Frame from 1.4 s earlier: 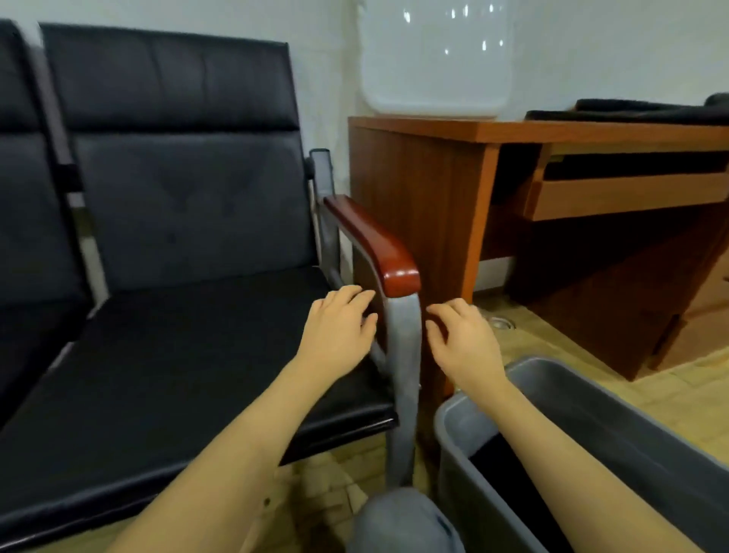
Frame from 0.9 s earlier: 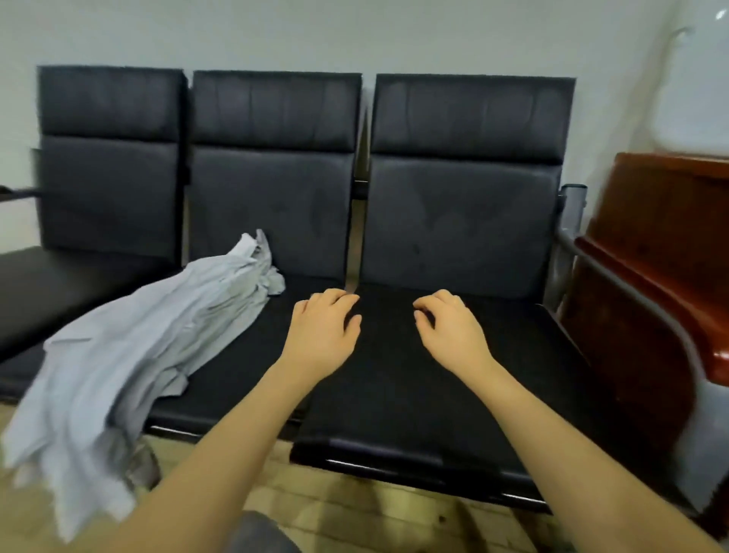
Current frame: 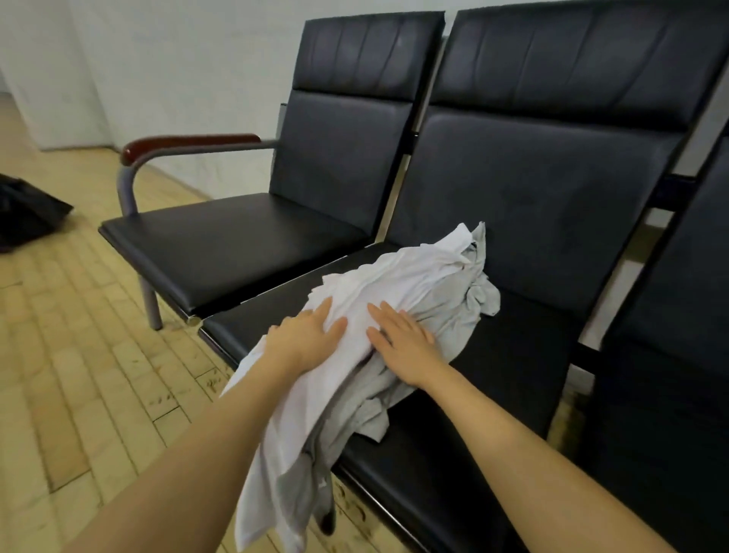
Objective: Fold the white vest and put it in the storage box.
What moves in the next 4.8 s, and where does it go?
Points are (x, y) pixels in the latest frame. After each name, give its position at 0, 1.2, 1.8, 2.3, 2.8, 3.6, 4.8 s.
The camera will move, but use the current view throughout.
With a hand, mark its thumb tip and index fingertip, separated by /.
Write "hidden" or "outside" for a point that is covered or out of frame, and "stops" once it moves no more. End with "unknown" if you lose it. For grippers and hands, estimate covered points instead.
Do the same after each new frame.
white vest: (333, 348) (371, 410) (399, 472) hidden hidden outside outside
left hand: (343, 320)/(328, 297) (370, 349)/(359, 325) (378, 281)/(384, 261) (547, 219)/(575, 184) outside outside outside
right hand: (370, 328)/(368, 302) (421, 355)/(420, 358) (515, 307)/(510, 313) outside unknown

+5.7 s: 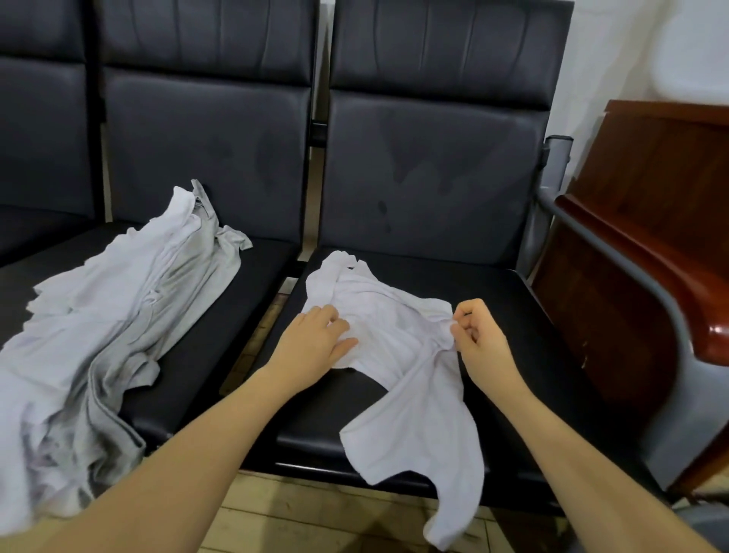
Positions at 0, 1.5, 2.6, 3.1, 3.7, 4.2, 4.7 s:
white vest: (404, 365) (402, 357) (377, 367) (368, 376) (365, 388) (358, 390) (358, 389)
left hand: (354, 339)/(339, 338) (469, 363)/(461, 349) (396, 284)/(407, 285) (389, 302)/(395, 301) (320, 351)/(329, 343) (296, 393)/(296, 378) (289, 395)/(284, 382)
right hand: (456, 326)/(452, 321) (501, 340)/(484, 330) (461, 318)/(456, 311) (456, 324)/(445, 314) (430, 347)/(425, 350) (409, 354)/(402, 358) (430, 337)/(422, 344)

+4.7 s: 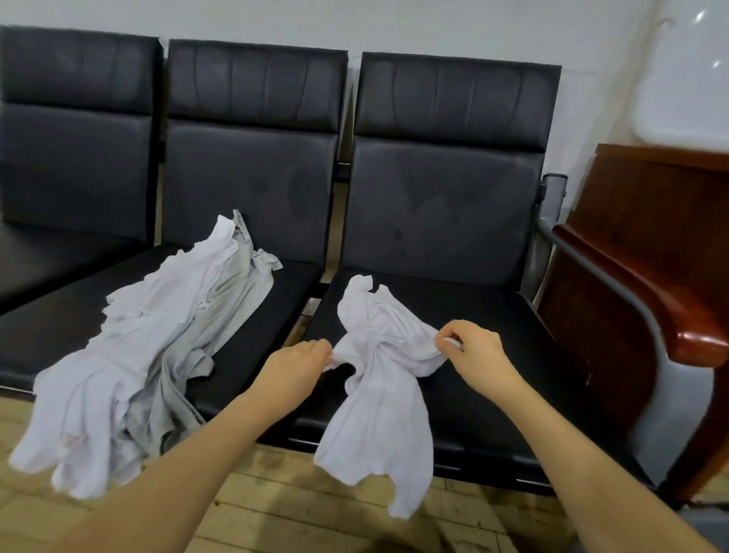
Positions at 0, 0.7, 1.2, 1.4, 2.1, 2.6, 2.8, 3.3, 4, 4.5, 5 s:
white vest: (382, 382) (404, 286) (451, 274) (447, 287) (439, 271) (452, 261) (468, 265) (475, 304) (433, 418) (429, 421) (427, 412)
left hand: (322, 387)/(320, 374) (358, 128)/(361, 134) (367, 56)/(388, 35) (415, 126)/(400, 127) (350, 94)/(342, 105) (375, 20)/(379, 25) outside (378, 93)/(372, 98) (361, 293)/(365, 287) (372, 308)/(373, 306) (369, 294)/(373, 298)
right hand: (443, 339)/(436, 345) (528, 142)/(520, 146) (635, 63)/(615, 67) (615, 90)/(586, 99) (645, 121)/(633, 135) outside outside outside (535, 314)/(524, 318) (505, 331)/(502, 331) (504, 311)/(495, 314)

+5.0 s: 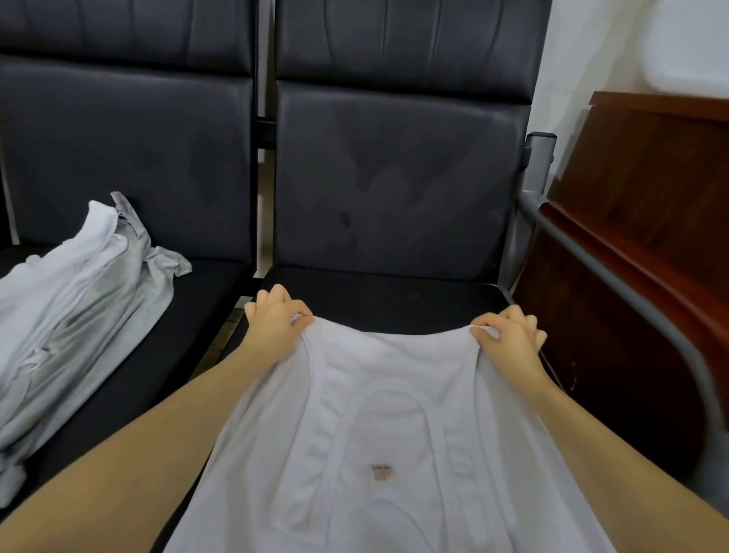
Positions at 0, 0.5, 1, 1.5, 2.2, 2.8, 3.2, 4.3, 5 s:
white vest: (387, 450) (388, 373) (392, 408) (396, 455) (389, 423) (389, 423) (372, 422) (423, 450) (417, 445)
left hand: (304, 311)/(310, 314) (302, 223)/(303, 226) (276, 266)/(267, 265) (232, 425)/(225, 440) (339, 477)/(323, 413) (268, 381)/(254, 347) (244, 368)/(244, 329) (461, 369)/(470, 325) (382, 354)/(387, 331)
right hand: (481, 324)/(470, 328) (491, 240)/(488, 241) (534, 284)/(523, 284) (578, 448)/(565, 455) (463, 473)/(463, 420) (417, 403)/(408, 376) (380, 401)/(374, 368) (476, 404)/(469, 395) (464, 361)/(474, 352)

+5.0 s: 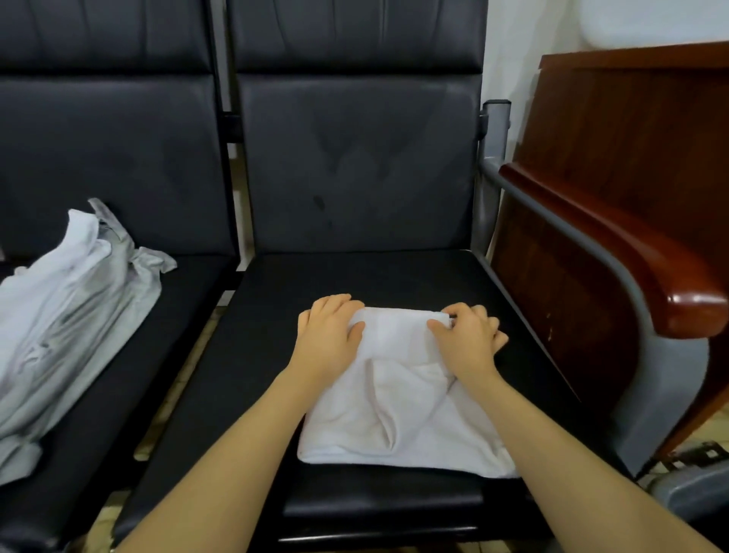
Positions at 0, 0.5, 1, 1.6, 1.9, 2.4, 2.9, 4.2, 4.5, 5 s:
white vest: (399, 393) (405, 389) (408, 390) (397, 380) (397, 380) (394, 385) (396, 379) (401, 412) (412, 430) outside
left hand: (359, 316)/(362, 296) (364, 309)/(365, 285) (387, 335)/(400, 318) (371, 327)/(374, 308) (372, 378)/(370, 342) (389, 406)/(384, 359) (420, 435)/(428, 392) (348, 351)/(358, 327) (376, 349)/(386, 319) (650, 346)/(658, 307)
right hand: (436, 316)/(446, 308) (453, 309)/(456, 310) (453, 306)/(455, 287) (414, 318)/(413, 308) (387, 356)/(390, 337) (431, 350)/(430, 345) (439, 382)/(434, 349) (449, 364)/(431, 340) (468, 381)/(450, 355) outside

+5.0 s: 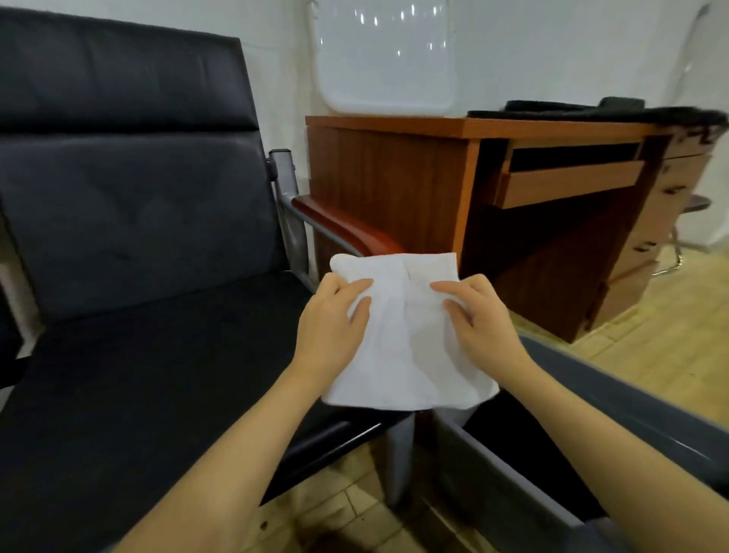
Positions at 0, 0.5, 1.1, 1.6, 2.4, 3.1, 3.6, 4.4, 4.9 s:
white vest: (404, 333) (577, 376) (542, 426) (534, 426) (534, 426) (534, 426) hidden hidden hidden
left hand: (365, 295)/(366, 272) (528, 338)/(530, 325) (517, 421)/(523, 400) (516, 431)/(520, 415) (509, 344)/(509, 328) (222, 331)/(224, 300) outside outside outside
right hand: (447, 299)/(431, 283) (599, 363)/(584, 347) (555, 447)/(557, 426) (542, 449)/(551, 437) (538, 359)/(539, 347) (290, 323)/(289, 298) outside outside outside

